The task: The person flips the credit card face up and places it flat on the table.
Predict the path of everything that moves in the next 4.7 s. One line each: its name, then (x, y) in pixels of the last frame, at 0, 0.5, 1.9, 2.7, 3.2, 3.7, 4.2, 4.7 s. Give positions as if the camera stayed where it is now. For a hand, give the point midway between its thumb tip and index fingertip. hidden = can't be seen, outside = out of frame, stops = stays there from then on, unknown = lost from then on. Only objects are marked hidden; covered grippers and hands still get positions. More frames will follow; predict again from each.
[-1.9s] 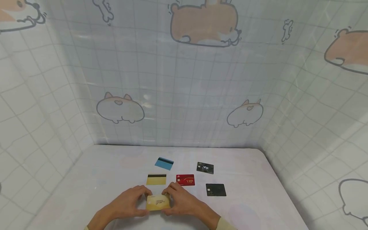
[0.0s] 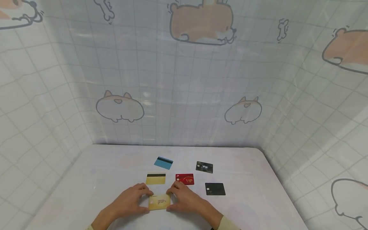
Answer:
left hand: (146, 207) (146, 206) (145, 200) (141, 184) (141, 182) (142, 184) stops
right hand: (160, 205) (160, 205) (159, 201) (159, 184) stops

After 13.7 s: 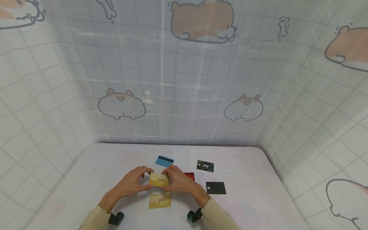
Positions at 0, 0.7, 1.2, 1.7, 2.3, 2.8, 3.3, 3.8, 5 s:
left hand: (147, 182) (147, 185) (147, 186) (147, 186) (147, 186) (146, 174) (149, 161) (153, 159) (154, 163)
right hand: (156, 184) (159, 185) (158, 185) (158, 184) (158, 185) (158, 173) (166, 164) (165, 163) (165, 167)

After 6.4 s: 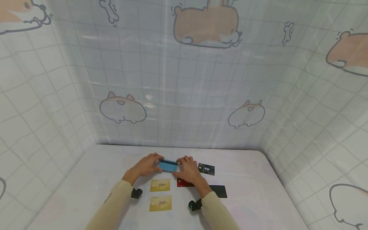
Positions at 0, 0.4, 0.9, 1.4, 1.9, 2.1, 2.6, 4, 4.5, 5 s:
left hand: (158, 166) (158, 167) (159, 167) (160, 169) (163, 171) (164, 171) (163, 170) (161, 166) (162, 169) (160, 169)

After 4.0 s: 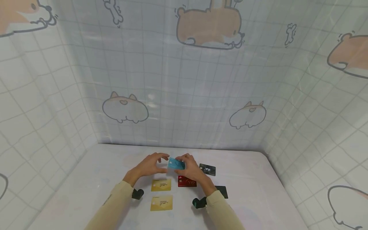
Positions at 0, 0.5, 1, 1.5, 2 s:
blue credit card: (177, 164) (175, 166) (174, 166) (173, 168) (172, 170)
left hand: (163, 165) (163, 168) (162, 168) (160, 170) (160, 172)

